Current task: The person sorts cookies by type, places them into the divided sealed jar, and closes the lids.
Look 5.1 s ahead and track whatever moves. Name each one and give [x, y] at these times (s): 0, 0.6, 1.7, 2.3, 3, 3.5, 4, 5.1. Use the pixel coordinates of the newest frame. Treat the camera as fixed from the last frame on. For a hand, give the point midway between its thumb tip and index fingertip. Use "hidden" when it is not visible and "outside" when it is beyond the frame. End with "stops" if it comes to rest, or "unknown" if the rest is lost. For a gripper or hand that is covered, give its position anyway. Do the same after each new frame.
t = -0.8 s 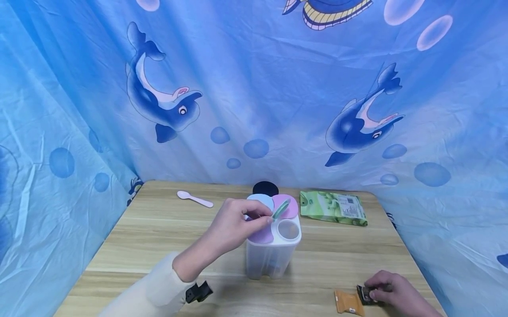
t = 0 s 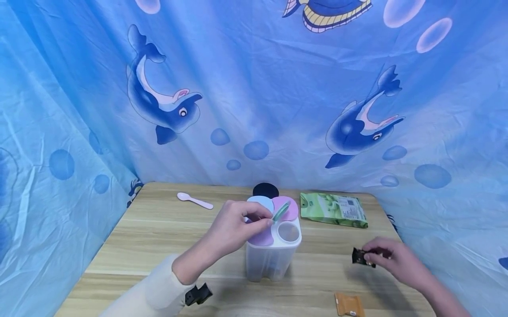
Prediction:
black cookie packet: [364, 257] [319, 222] [289, 231] [285, 233] hidden hidden hidden hidden
right hand: [361, 256] [319, 224] [280, 233] [279, 238] [304, 232] [337, 260] [352, 290] [351, 309]

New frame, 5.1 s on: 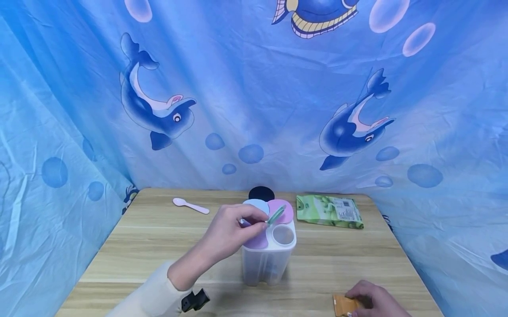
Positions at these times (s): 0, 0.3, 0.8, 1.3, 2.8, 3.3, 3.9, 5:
orange cookie packet: [347, 306] [348, 304] [346, 292] [338, 247] [281, 231] [281, 235] hidden hidden
right hand: [347, 310] [348, 308] [346, 295] [337, 249] [281, 231] [278, 238] [272, 241] [282, 210]

